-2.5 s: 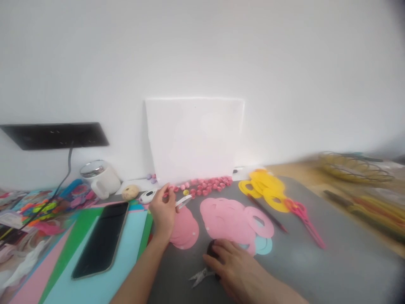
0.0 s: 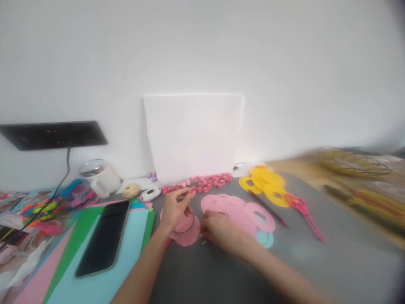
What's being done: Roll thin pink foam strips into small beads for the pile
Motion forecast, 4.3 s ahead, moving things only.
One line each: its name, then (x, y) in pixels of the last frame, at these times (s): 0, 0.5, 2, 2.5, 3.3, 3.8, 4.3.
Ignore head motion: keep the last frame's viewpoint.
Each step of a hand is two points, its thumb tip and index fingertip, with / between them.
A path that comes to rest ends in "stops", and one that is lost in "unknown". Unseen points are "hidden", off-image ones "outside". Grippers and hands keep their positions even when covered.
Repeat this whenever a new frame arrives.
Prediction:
black-handled scissors: (208, 237) (209, 237) (220, 233) stops
right hand: (207, 232)/(208, 238) (205, 232)/(207, 236) (196, 193)/(202, 191) (198, 191)/(199, 193) (197, 193)/(195, 197) (197, 195)/(194, 199) (199, 197)/(194, 199)

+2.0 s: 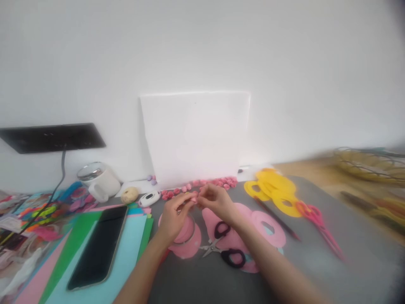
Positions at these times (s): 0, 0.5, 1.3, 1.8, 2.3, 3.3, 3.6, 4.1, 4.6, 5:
left hand: (193, 201)/(198, 197) (195, 202)/(199, 199) (195, 202)/(200, 200) (195, 202)/(200, 201) (194, 203)/(200, 201) (194, 204)/(200, 202) (195, 204)/(201, 202) (194, 204)/(201, 204) stops
right hand: (196, 200)/(203, 198) (198, 198)/(199, 200) (198, 200)/(196, 205) (198, 202)/(195, 206) (200, 204)/(194, 206) (197, 203)/(197, 208) stops

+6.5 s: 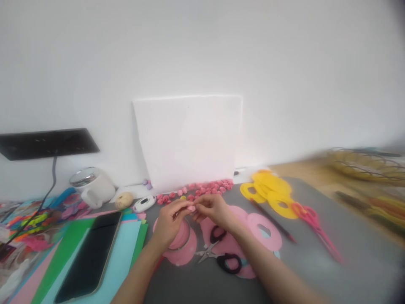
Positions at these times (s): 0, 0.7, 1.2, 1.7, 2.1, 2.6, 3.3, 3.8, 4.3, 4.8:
left hand: (190, 208)/(195, 207) (188, 207)/(194, 205) (188, 207)/(194, 205) (189, 208)/(197, 207) (189, 208)/(197, 207) (190, 209)/(198, 208) (190, 208)/(198, 208) (189, 208)/(197, 207) (190, 209)/(198, 209) (186, 204)/(189, 200)

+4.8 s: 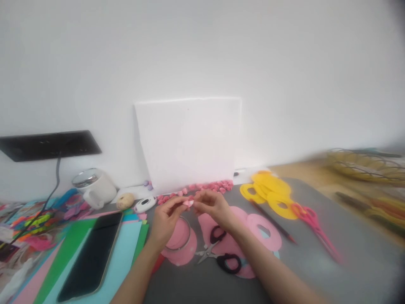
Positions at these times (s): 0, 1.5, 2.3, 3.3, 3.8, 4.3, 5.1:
left hand: (186, 204)/(189, 200) (190, 208)/(196, 206) (185, 203)/(186, 199) (187, 206)/(189, 200) (190, 209)/(193, 202) (189, 205)/(188, 204) (190, 204)/(189, 203)
right hand: (194, 203)/(195, 204) (193, 208)/(193, 212) (198, 208)/(200, 214) (195, 206)/(193, 210) (195, 205)/(193, 208) (192, 211)/(187, 205) (191, 207)/(189, 204)

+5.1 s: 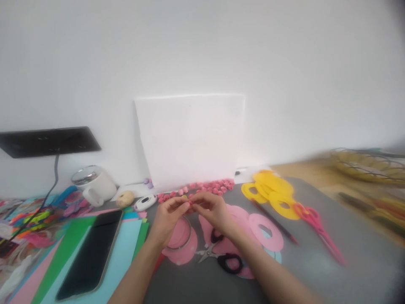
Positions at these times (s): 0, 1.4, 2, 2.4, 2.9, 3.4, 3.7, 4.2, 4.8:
pink foam strip rolled into a bead: (190, 203) (192, 203) (189, 202) (187, 203) (190, 203) (191, 200) (207, 189) (194, 186) hidden
left hand: (191, 203)/(190, 201) (192, 205)/(192, 201) (188, 202)/(187, 198) (189, 204)/(187, 201) (187, 203)/(186, 201) (188, 202)/(187, 198) (174, 196)/(176, 195) (171, 198)/(175, 196) (175, 205)/(179, 203)
right hand: (192, 206)/(190, 202) (192, 204)/(191, 204) (194, 205)/(190, 204) (190, 207)/(187, 206) (192, 204)/(190, 206) (192, 205)/(193, 197) (206, 192)/(206, 186) (193, 191)/(193, 189) (201, 187)/(201, 189)

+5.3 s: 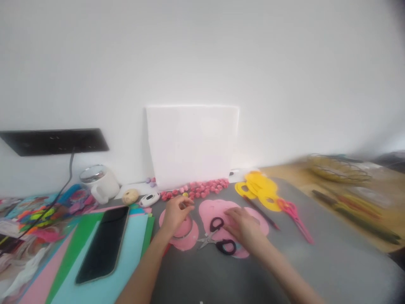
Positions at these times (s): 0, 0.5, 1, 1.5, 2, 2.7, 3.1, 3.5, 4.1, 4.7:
pink foam spiral cutout: (212, 213) (212, 213) (211, 212) (213, 214) (220, 241) (220, 235) (217, 198) (196, 193) (196, 193) (191, 213)
left hand: (195, 205)/(195, 207) (204, 216)/(206, 212) (210, 225)/(208, 206) (210, 220)/(210, 208) (212, 238)/(212, 224) (220, 235)/(221, 221) (195, 194)/(200, 199) (195, 197)/(195, 202) (192, 199)/(191, 205) (200, 208)/(195, 217)
right hand: (228, 223)/(224, 216) (224, 214)/(220, 217) (224, 205)/(219, 208) (223, 205)/(218, 208) (227, 240)/(222, 231) (226, 230)/(221, 233) (219, 191)/(216, 189) (202, 194)/(195, 188) (202, 198)/(199, 197) (200, 202)/(197, 194)

